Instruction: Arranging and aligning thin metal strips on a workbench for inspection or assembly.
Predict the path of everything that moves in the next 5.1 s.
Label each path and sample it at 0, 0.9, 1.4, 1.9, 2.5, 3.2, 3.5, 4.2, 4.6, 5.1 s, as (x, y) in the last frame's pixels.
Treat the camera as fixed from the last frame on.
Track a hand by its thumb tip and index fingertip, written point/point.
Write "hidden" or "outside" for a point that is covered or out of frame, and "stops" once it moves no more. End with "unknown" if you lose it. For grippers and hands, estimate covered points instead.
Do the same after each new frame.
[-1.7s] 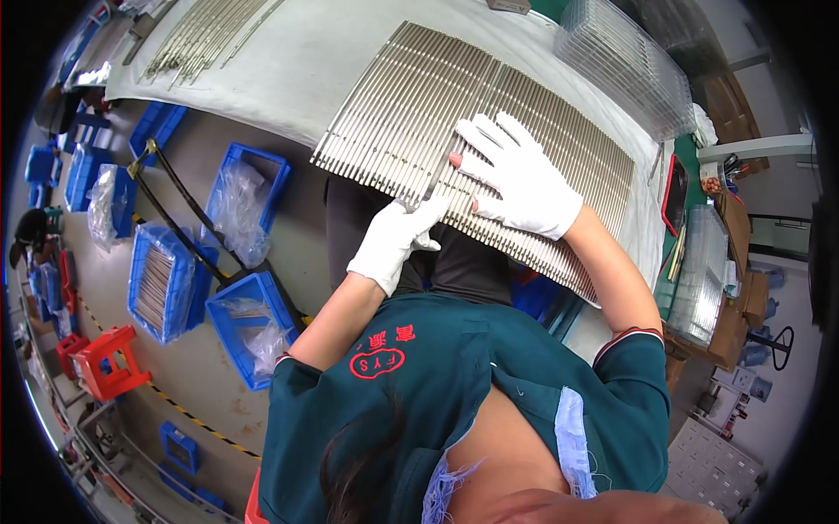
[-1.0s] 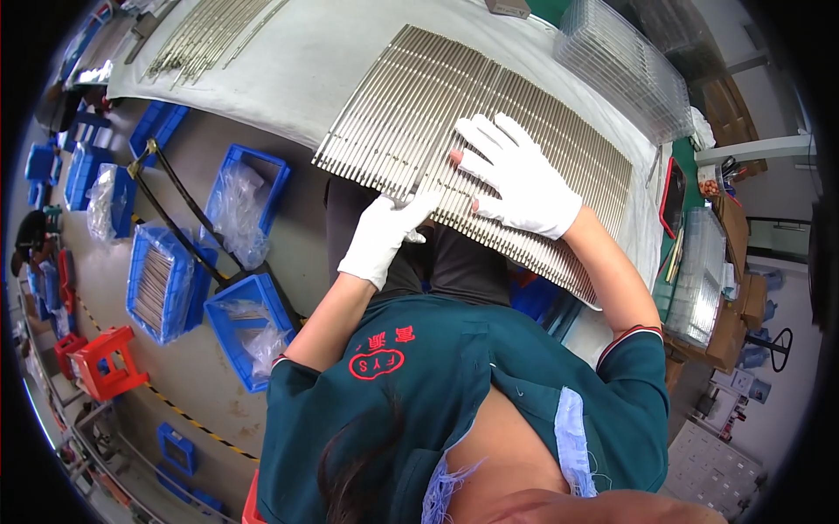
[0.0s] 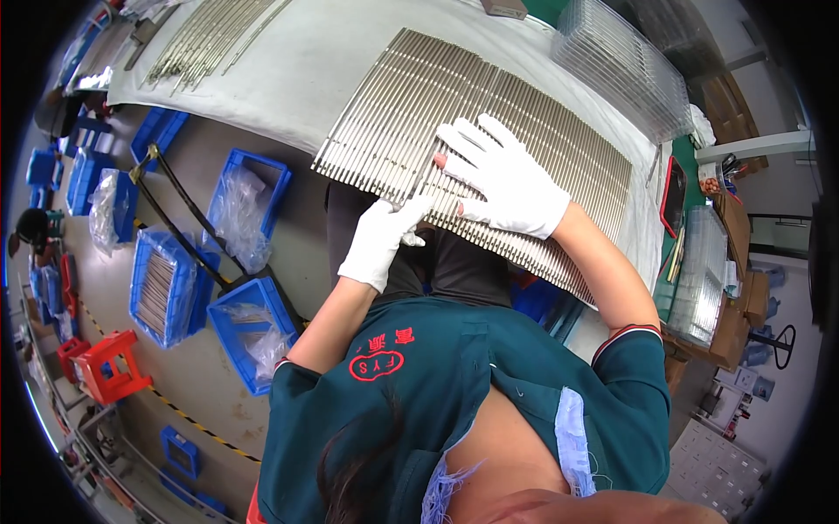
left hand: (422, 200)/(423, 202) (410, 187)/(408, 200) (414, 191)/(411, 202) (408, 188)/(405, 200) (406, 186)/(400, 205) (394, 177)/(396, 188) (397, 180)/(398, 190) (386, 173)/(383, 185) (386, 181)/(383, 199) (382, 179)/(381, 191)

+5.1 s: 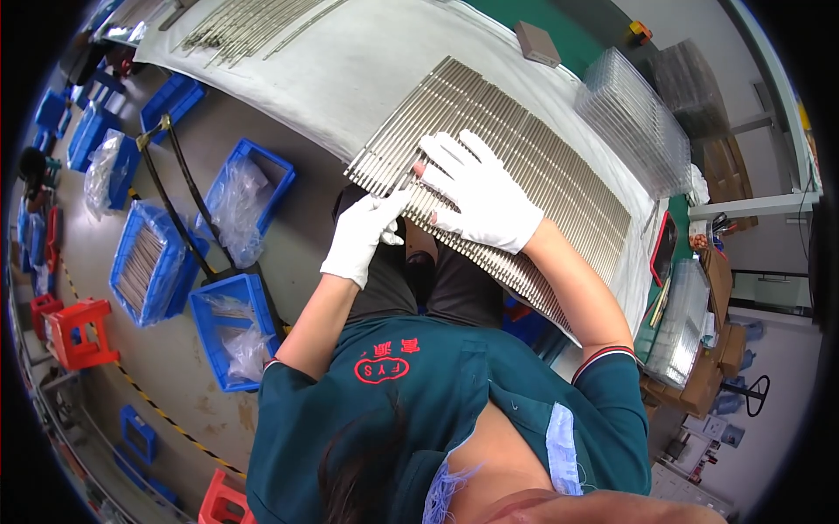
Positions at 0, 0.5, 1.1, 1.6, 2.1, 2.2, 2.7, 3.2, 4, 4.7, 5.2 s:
left hand: (402, 196)/(398, 208) (398, 195)/(396, 206) (391, 192)/(389, 204) (387, 184)/(386, 200) (383, 188)/(379, 204) (382, 185)/(379, 199) (378, 172)/(380, 189) (378, 183)/(378, 208) (371, 172)/(372, 189) (373, 170)/(373, 188) (367, 169)/(364, 192)

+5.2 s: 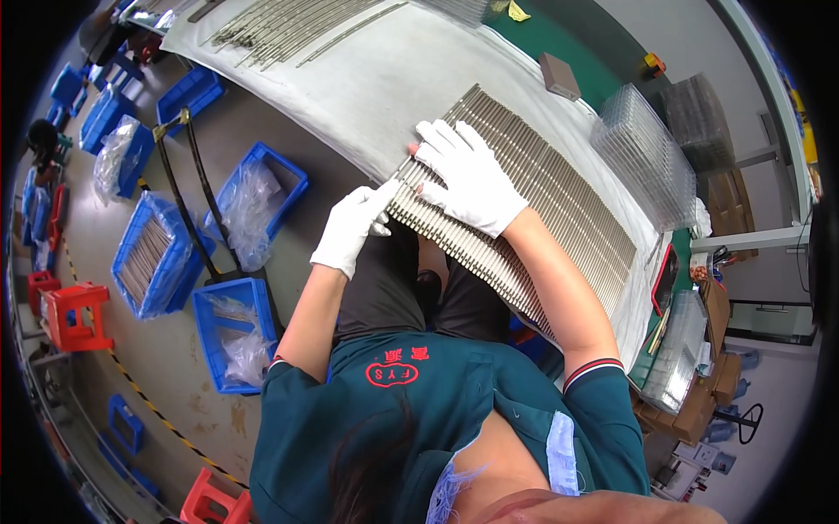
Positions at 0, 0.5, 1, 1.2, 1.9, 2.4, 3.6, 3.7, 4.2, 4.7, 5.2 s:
row of thin metal rods: (511, 202) (513, 202) (524, 221) stops
left hand: (390, 186)/(385, 209) (386, 184)/(387, 203) (329, 188)/(344, 201) (353, 228)/(349, 226) (364, 269)/(360, 247) (356, 153)/(364, 132) (420, 99)/(421, 94) (422, 96)/(422, 92) (437, 86)/(434, 85) (433, 76)/(427, 62) (427, 81)/(419, 69)
right hand: (421, 188)/(415, 143) (422, 184)/(416, 148) (498, 252)/(501, 191) (611, 308)/(622, 263) (642, 322)/(658, 302) (601, 251)/(613, 229) (616, 247)/(625, 223) (615, 242)/(623, 218) (635, 225)/(642, 208) stops

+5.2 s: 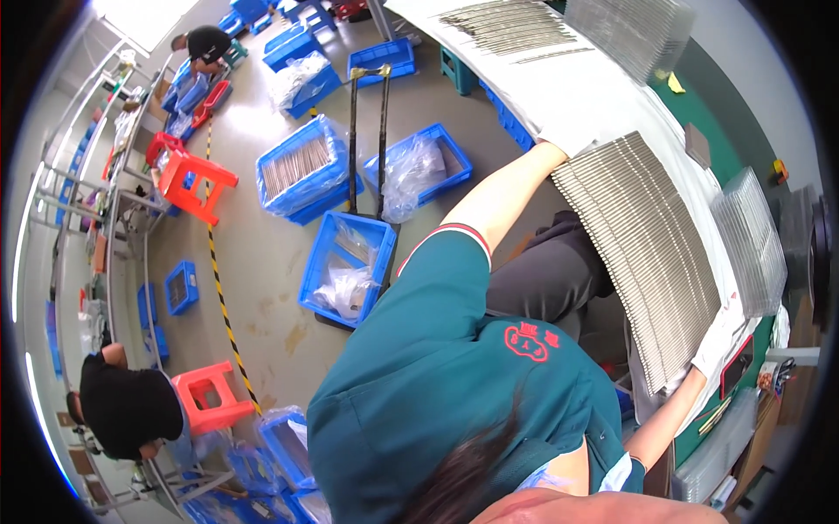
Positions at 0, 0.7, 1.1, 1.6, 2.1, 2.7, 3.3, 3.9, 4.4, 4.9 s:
left hand: (597, 116)/(592, 106) (571, 120)/(572, 117) (554, 105)/(562, 100) (558, 111)/(565, 108) (583, 123)/(581, 129) (586, 137)/(594, 135) (586, 127)/(589, 130) (576, 122)/(579, 120) (562, 108)/(564, 105) (552, 119)/(577, 116)
right hand: (724, 308)/(735, 293) (714, 313)/(727, 304) (708, 309)/(726, 300) (666, 333)/(689, 309) (639, 297)/(658, 258) (574, 179)/(600, 146) (608, 223)/(626, 189) (636, 281)/(664, 237) (646, 344)/(672, 311) (625, 271)/(641, 236)

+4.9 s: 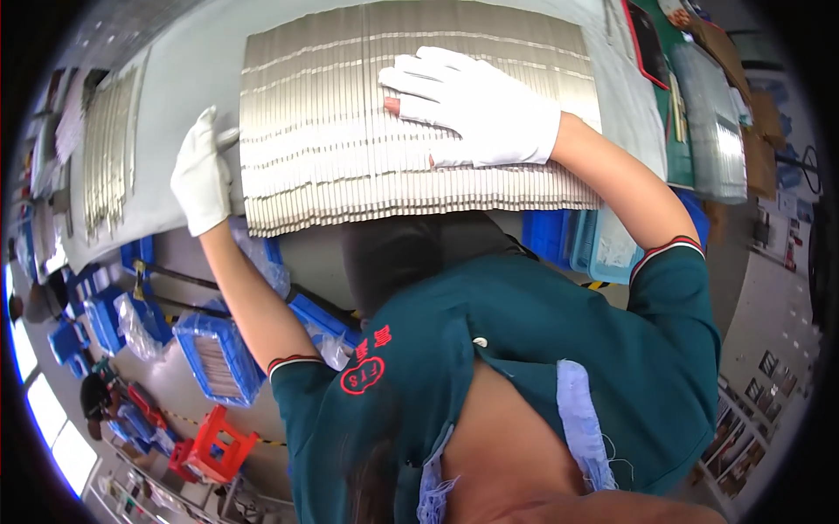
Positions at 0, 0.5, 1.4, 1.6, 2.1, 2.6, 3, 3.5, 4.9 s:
row of thin metal rods: (414, 113) (411, 105) (427, 111) (425, 112) (371, 112) stops
small batch of metal rods: hidden hidden hidden hidden (564, 119) (568, 116) (570, 118) hidden (593, 114)
left hand: (205, 147)/(211, 108) (227, 134)/(229, 101) (200, 157)/(200, 115) (195, 150)/(189, 123) (189, 157)/(183, 122) (185, 147)/(186, 124) unknown
right hand: (426, 151)/(392, 97) (273, 188)/(244, 135) (507, 100)/(495, 43) (502, 102)/(486, 47) (513, 104)/(498, 53) (516, 118)/(499, 69) (508, 119)/(494, 67) unknown

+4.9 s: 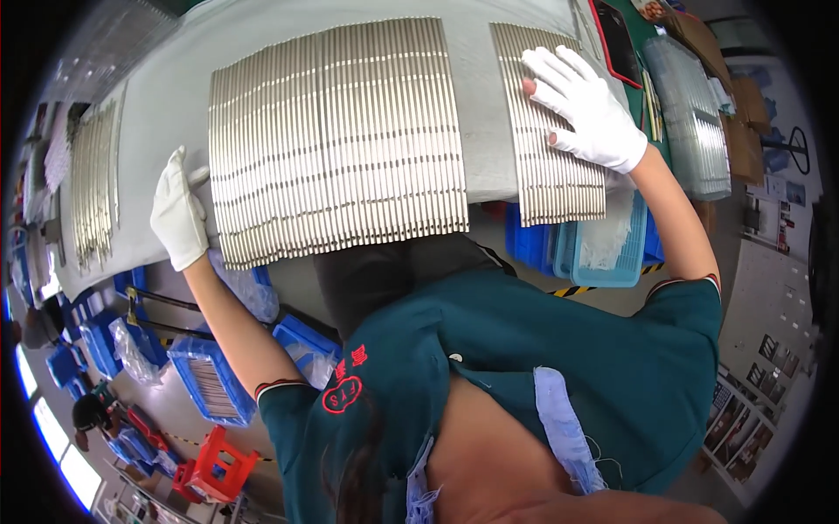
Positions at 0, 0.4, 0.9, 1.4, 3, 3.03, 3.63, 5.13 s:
row of thin metal rods: (336, 141) (332, 140) (269, 156) stops
batch of metal rods: hidden hidden (401, 126) (406, 128) (408, 129) (408, 128) (414, 131) (448, 121)
left hand: (179, 188)/(177, 146) (192, 182)/(186, 144) (187, 176)/(184, 144) (191, 184)/(183, 146) (188, 184)/(183, 146) (188, 185)/(183, 146) (180, 167)/(181, 146) (195, 157)/(197, 134)
right hand: (540, 131)/(518, 79) (363, 155)/(323, 111) (379, 155)/(337, 114) (383, 159)/(340, 116) (365, 145)/(326, 99) (368, 145)/(328, 99) (375, 144)/(332, 100) (416, 147)/(367, 106)

